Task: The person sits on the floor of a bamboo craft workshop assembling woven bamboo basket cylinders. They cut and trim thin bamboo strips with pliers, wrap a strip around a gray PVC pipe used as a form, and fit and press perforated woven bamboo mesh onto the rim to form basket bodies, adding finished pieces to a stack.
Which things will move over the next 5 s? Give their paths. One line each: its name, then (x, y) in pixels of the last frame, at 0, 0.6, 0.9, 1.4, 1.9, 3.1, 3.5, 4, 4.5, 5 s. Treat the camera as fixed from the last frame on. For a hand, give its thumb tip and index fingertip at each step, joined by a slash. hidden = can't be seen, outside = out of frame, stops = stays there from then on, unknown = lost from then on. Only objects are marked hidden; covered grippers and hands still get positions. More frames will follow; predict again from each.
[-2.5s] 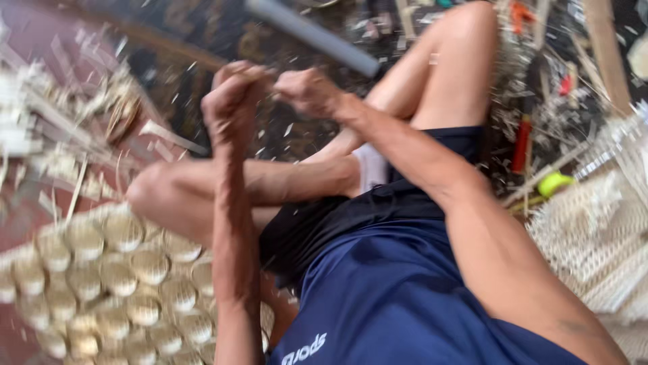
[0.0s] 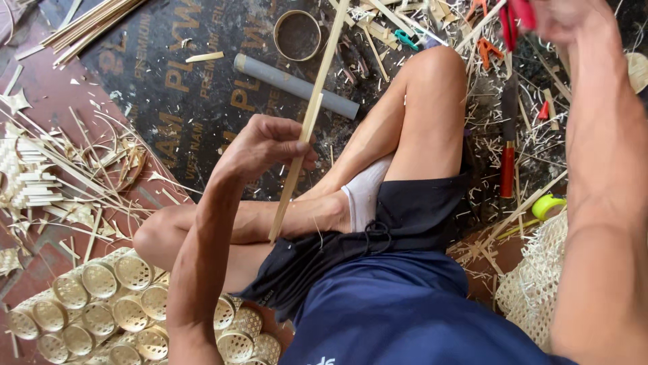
long bamboo strip: (318, 91) (321, 114) (327, 130) (369, 141) (374, 155) (309, 149) (308, 151) (303, 143) (335, 143) (363, 146)
short bamboo strip: (294, 172) (278, 188) (290, 181) (305, 202) (314, 211) (300, 216) (299, 218) (293, 209) (310, 209) (327, 220)
red-handled pruning shears: (514, 18) (561, 40) (473, 122) (432, 145) (434, 156) (414, 171) (450, 143) (463, 122) (456, 140) (431, 166)
left hand: (305, 145)/(311, 144) (305, 154)/(312, 155) (314, 162)/(323, 161) (345, 172)/(353, 169) (355, 183)/(361, 183) (306, 210)/(316, 196) (306, 210)/(315, 201) (300, 199)/(309, 191) (320, 197)/(328, 193) (335, 216)/(349, 207)
right hand: (504, 17)/outside (537, 46)/outside (469, 155)/(457, 113) (433, 179)/(423, 138) (425, 184)/(426, 163) (447, 169)/(441, 137) (447, 180)/(437, 127) (440, 149)/(433, 145) (426, 170)/(421, 135) (424, 208)/(395, 158)

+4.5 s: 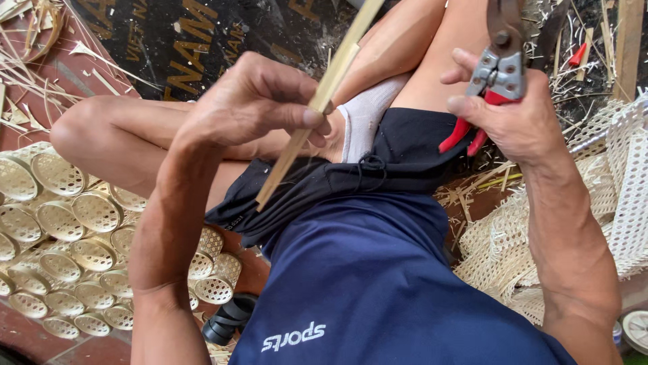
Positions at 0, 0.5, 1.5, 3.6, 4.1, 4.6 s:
long bamboo strip: (349, 46) (384, 58) (384, 111) hidden (241, 4) outside
short bamboo strip: (304, 132) (322, 149) (282, 186) (196, 27) stops
red-handled pruning shears: (496, 73) (475, 99) (430, 129) (520, 66) (410, 70) (362, 25)
left hand: (318, 119)/(327, 115) (331, 146)/(349, 137) (341, 157)/(346, 158) unknown
right hand: (448, 105)/(453, 58) (452, 152)/(427, 82) (416, 153)/(418, 120) (492, 94)/(492, 53) (395, 108)/(401, 76) (350, 66)/(360, 9)

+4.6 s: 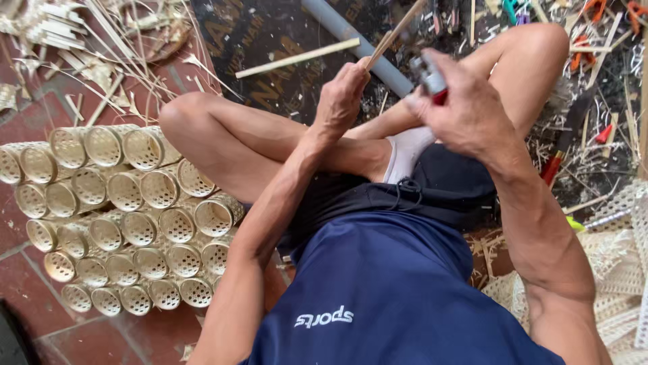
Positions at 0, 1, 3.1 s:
long bamboo strip: (390, 39) (347, 24) (308, 18)
red-handled pruning shears: (427, 76) (462, 113) (498, 86)
left hand: (366, 76)/(367, 63) (355, 48)/(352, 38) (371, 13)/(372, 11)
right hand: (412, 104)/(427, 65) (445, 134)/(460, 96) (490, 42)/(492, 51)

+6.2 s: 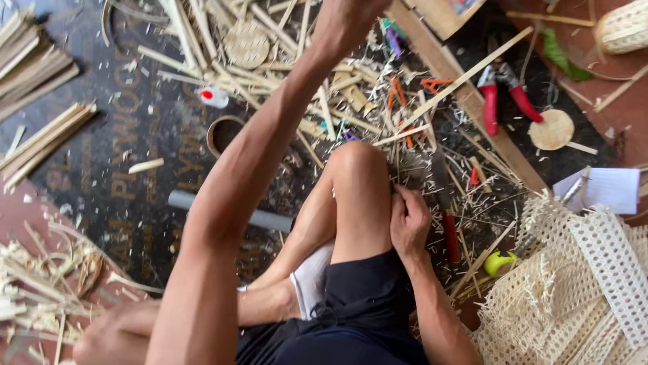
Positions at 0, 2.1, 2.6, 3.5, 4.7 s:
woven bamboo mesh strip: (613, 274) (612, 304) (285, 315) (226, 212) (180, 264)
large dark scissors: hidden hidden hidden (450, 270) (290, 248)
right hand: (402, 192)/(401, 184) (595, 285)/(595, 263) (289, 295)/(273, 294) (424, 297)/(429, 273) (285, 289)/(277, 261)

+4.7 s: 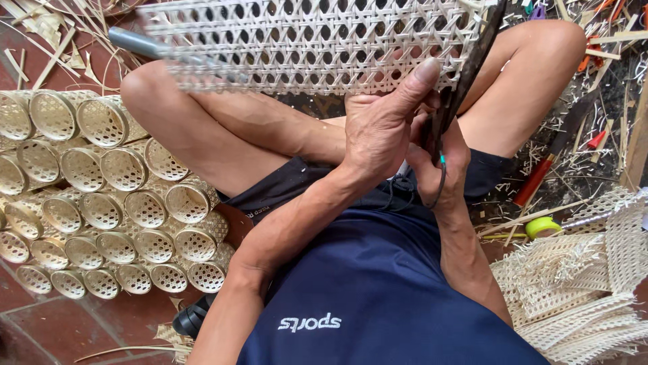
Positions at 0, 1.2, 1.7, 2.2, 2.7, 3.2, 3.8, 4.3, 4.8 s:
woven bamboo mesh strip: (309, 46) (313, 85) (344, 50) (420, 91) (355, 111) (359, 154) (353, 161) (350, 149) (342, 93)
large dark scissors: (451, 101) (455, 110) (551, 168) hidden hidden hidden hidden hidden hidden
left hand: (425, 72)/(430, 67) (419, 121)/(421, 94) (424, 101)/(430, 90) (425, 144)/(441, 129) (335, 85)/(334, 59) (334, 168)/(366, 144) (332, 169)/(352, 146) (321, 179)/(343, 138) (323, 136)/(326, 127)
right hand: (405, 145)/(419, 110) (417, 146)/(421, 137) (511, 186)/(520, 174) (494, 191)/(533, 163) (405, 160)/(398, 152) (375, 135)/(364, 138) (365, 154)/(347, 148) (370, 147)/(363, 139) (363, 126)/(365, 109)

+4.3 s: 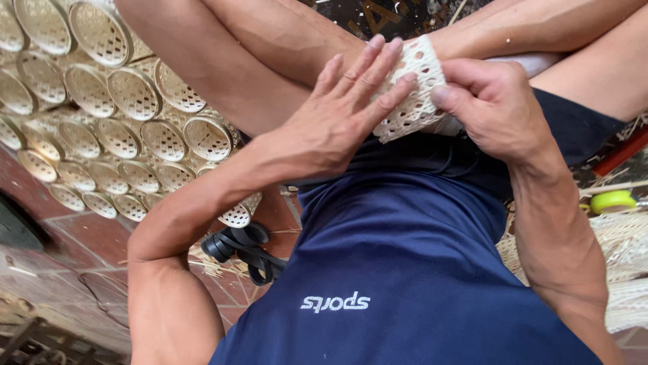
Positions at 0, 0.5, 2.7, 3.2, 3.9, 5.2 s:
woven bamboo mesh strip: (410, 89) (420, 3) outside (200, 9) outside outside
left hand: (365, 126)/(406, 74) (379, 71)/(385, 57) (186, 26)/(174, 22) (253, 42)/outside (349, 25)/outside outside
right hand: (439, 89)/(428, 75) (442, 59)/(449, 32) unknown

